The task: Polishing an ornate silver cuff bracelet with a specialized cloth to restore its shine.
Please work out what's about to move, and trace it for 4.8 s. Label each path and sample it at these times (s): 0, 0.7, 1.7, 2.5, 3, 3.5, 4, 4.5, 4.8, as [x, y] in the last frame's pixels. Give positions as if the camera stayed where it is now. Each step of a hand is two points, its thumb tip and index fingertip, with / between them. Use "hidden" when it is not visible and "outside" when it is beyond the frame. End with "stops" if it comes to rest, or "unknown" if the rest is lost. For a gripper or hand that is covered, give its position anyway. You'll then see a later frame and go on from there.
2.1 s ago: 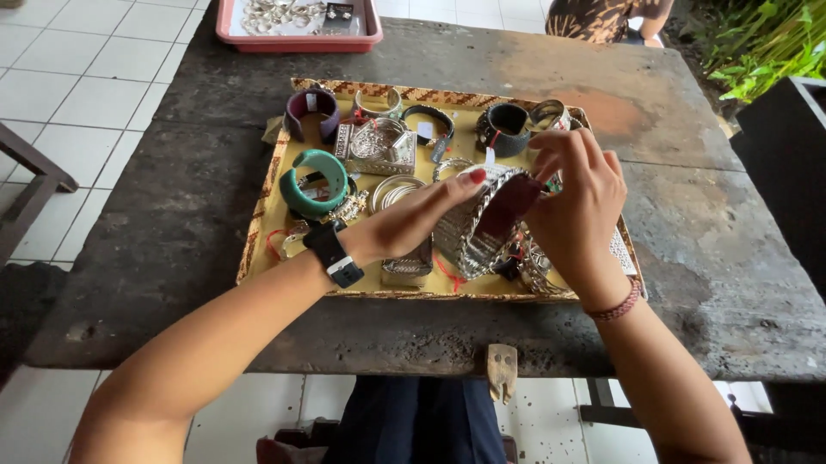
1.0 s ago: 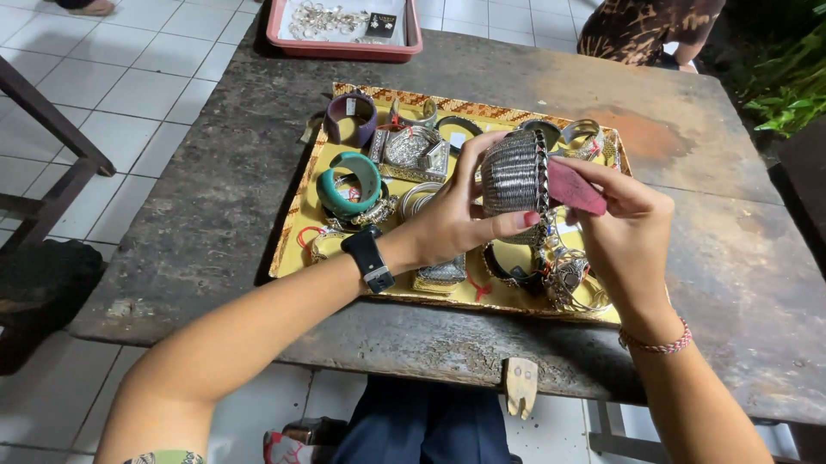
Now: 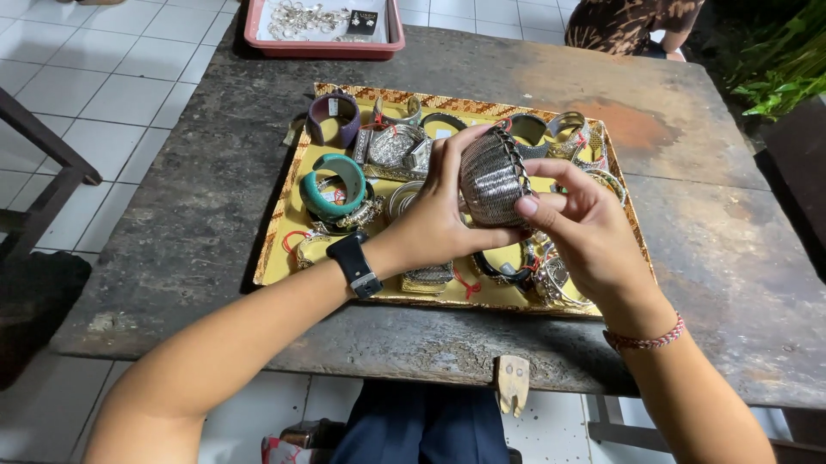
woven silver bowl: [496, 178] [496, 178] [490, 178] [482, 170] [495, 170] [505, 183] [512, 192] [497, 201] [497, 203]
maroon polishing cloth: [534, 196] [542, 199] [534, 211] [541, 201] [546, 194] [567, 169] [547, 149] [511, 169] [502, 165]
left hand: [515, 240]/[485, 129] [514, 237]/[491, 131] [504, 215]/[481, 144] [490, 179]/[474, 131] [520, 233]/[486, 125] [509, 210]/[479, 127] [519, 235]/[493, 179] [507, 229]/[482, 190] [505, 229]/[490, 190]
right hand: [524, 205]/[523, 171] [524, 209]/[521, 149] [550, 189]/[497, 171] [512, 234]/[492, 218] [529, 206]/[517, 155] [553, 179]/[548, 142] [573, 152]/[577, 144] [577, 163]/[569, 154] [522, 187]/[535, 165]

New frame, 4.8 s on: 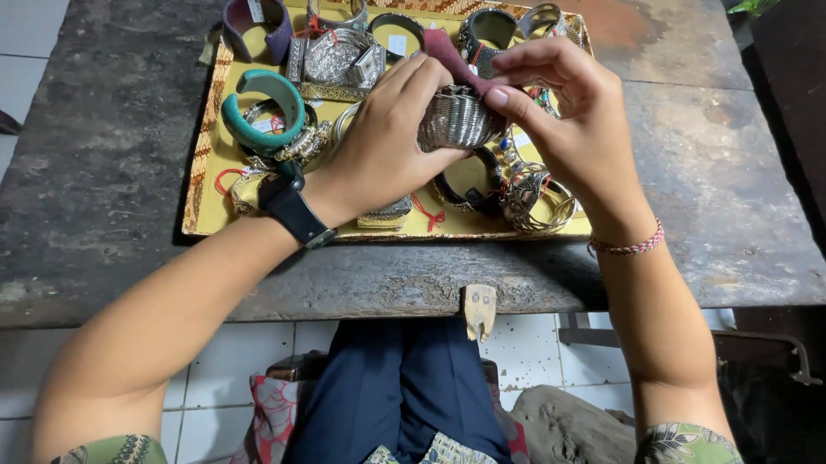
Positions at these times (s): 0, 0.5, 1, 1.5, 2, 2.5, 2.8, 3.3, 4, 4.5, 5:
woven silver bowl: [458, 117] [446, 108] [442, 112] [446, 121] [444, 116] [448, 117] [449, 111] [431, 111] [441, 117] [449, 123] [463, 116]
maroon polishing cloth: [461, 67] [462, 67] [459, 78] [457, 91] [475, 91] [478, 92] [503, 71] [463, 119] [484, 127] [496, 125] [544, 130]
left hand: [469, 148]/[448, 100] [446, 129]/[441, 86] [424, 154]/[431, 106] [416, 164]/[439, 103] [422, 164]/[431, 107] [422, 162]/[432, 110] [424, 163]/[429, 113] [390, 124]/[426, 108] [436, 169]/[434, 108] [447, 175]/[442, 115] [456, 171]/[429, 91]
right hand: [485, 94]/[500, 64] [482, 100]/[482, 87] [500, 88]/[483, 92] [490, 110]/[476, 78] [488, 100]/[482, 69] [492, 89]/[496, 67] [535, 55]/[546, 38] [500, 94]/[488, 71] [480, 115]/[479, 115] [471, 139]/[500, 134] [538, 120]/[539, 112]

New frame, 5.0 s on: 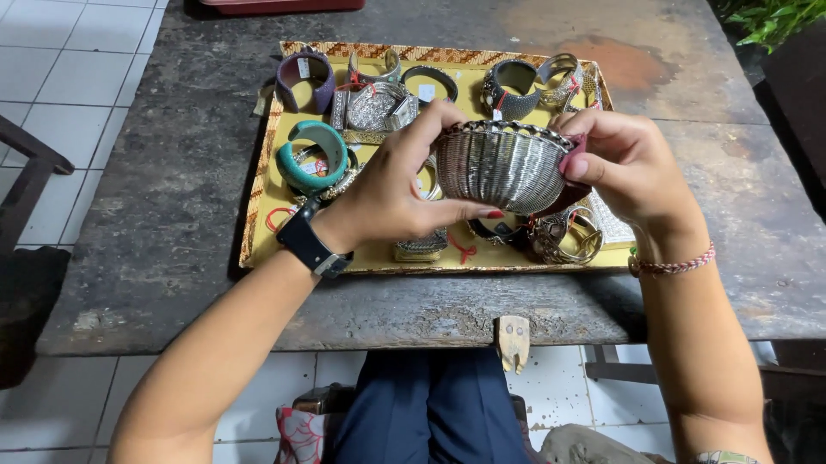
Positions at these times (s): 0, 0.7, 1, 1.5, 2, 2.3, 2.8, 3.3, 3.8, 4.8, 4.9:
woven silver bowl: [501, 166] [487, 158] [496, 166] [475, 155] [478, 160] [481, 170] stops
maroon polishing cloth: [572, 174] [558, 152] [560, 128] [520, 158] [525, 163] [539, 154] [537, 161] [534, 174] [525, 182] [536, 170] [528, 183]
left hand: [494, 213]/[470, 146] [492, 202]/[473, 136] [497, 215]/[477, 140] [487, 197]/[463, 140] [482, 204]/[469, 139] [491, 218]/[474, 141] [490, 219]/[477, 140] [482, 216]/[474, 148] [478, 211]/[477, 148] [483, 220]/[477, 143] [485, 220]/[476, 142]
right hand: [566, 166]/[566, 158] [551, 181]/[544, 157] [561, 142]/[568, 169] [562, 151]/[500, 127] [515, 198]/[518, 161] [529, 181]/[519, 174] [526, 194]/[517, 183] [520, 203]/[570, 197] [513, 215]/[522, 196] [524, 202]/[572, 195] [510, 228]/[514, 193]

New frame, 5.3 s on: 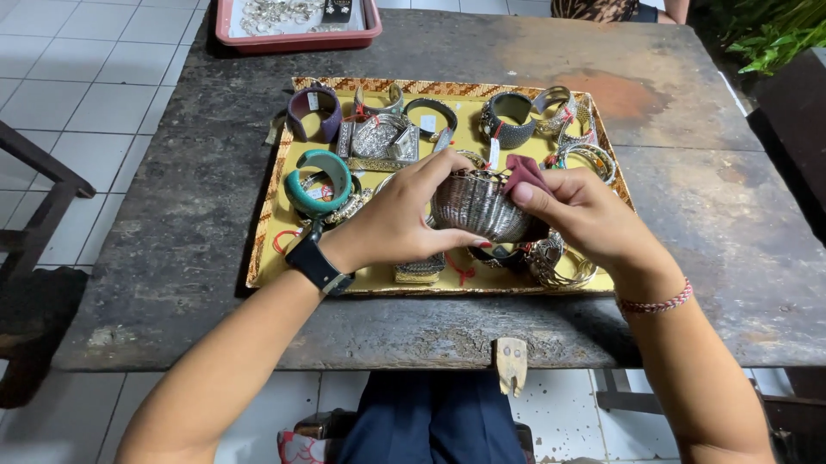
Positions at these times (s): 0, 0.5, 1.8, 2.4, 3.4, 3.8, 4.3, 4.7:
woven silver bowl: [484, 206] [482, 204] [472, 199] [473, 206] [487, 224] [487, 224] [487, 195] [486, 166]
maroon polishing cloth: [524, 175] [527, 165] [498, 172] [496, 192] [525, 200] [524, 200] [532, 167] [528, 151]
left hand: [480, 240]/[474, 177] [482, 237]/[477, 175] [473, 233]/[462, 171] [477, 234]/[478, 181] [484, 260]/[485, 190] [482, 258]/[482, 188] [482, 226]/[479, 149] [499, 228]/[457, 119]
right hand: [512, 192]/[521, 225] [515, 181]/[510, 214] [510, 182]/[517, 168] [513, 193]/[516, 209] [531, 225]/[557, 232] [535, 226]/[555, 236] [544, 201]/[521, 194] [530, 166]/[504, 141]

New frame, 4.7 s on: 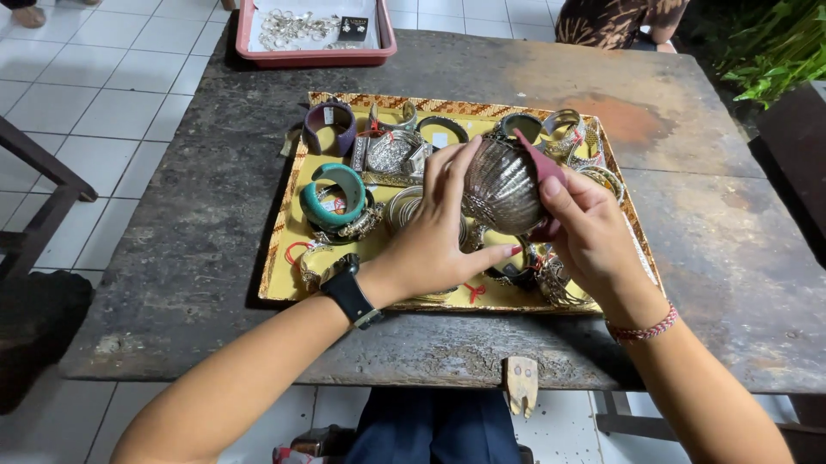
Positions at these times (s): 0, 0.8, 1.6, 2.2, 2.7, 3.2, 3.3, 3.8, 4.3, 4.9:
woven silver bowl: [502, 184] [476, 180] [459, 170] [474, 187] [473, 194] [476, 210] [478, 215] [488, 193] [485, 203] [494, 218]
maroon polishing cloth: [543, 171] [508, 182] [561, 176] [554, 153] [527, 171] [523, 189] [515, 208] [514, 220] [511, 228] [521, 226]
left hand: [513, 245]/[477, 138] [495, 235]/[470, 132] [429, 134]/[464, 164] [447, 160]/[471, 169] [440, 170]/[454, 165] [447, 181]/[461, 165] [451, 185]/[468, 165] [476, 244]/[478, 135] [474, 232]/[490, 143] [487, 229]/[485, 155]
right hand: [547, 186]/[519, 161] [503, 218]/[503, 206] [597, 145]/[560, 145] [544, 163]/[548, 155] [551, 168]/[534, 173] [504, 196]/[531, 162] [515, 196]/[525, 179] [514, 197]/[515, 200] [511, 198]/[522, 212] [510, 200]/[524, 182]

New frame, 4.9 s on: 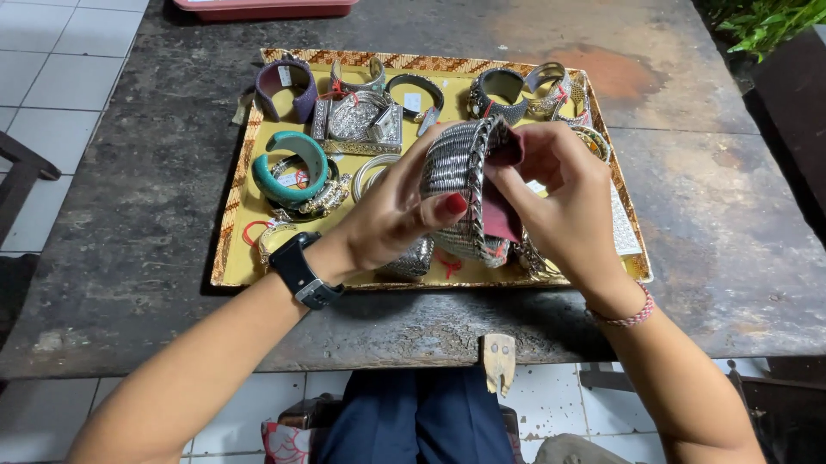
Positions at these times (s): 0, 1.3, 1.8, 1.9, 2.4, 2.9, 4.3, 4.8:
woven silver bowl: [467, 189] [480, 180] [478, 211] [481, 211] [479, 226] [499, 229] [439, 124] [454, 142]
maroon polishing cloth: [501, 196] [529, 139] [530, 152] [533, 148] [544, 171] [545, 183] [513, 170] [527, 147]
left hand: [454, 205]/[458, 116] [483, 252]/[478, 102] [461, 227]/[458, 146] [464, 226]/[463, 142] [463, 221]/[469, 164] [491, 286]/[508, 156] [460, 181]/[413, 72] [467, 197]/[441, 91]
right hand: [488, 166]/[503, 146] [507, 155]/[521, 129] [534, 159]/[529, 132] [537, 159]/[532, 125] [554, 174]/[523, 153] [557, 184]/[536, 165] [538, 125]/[531, 122] [574, 102]/[575, 104]

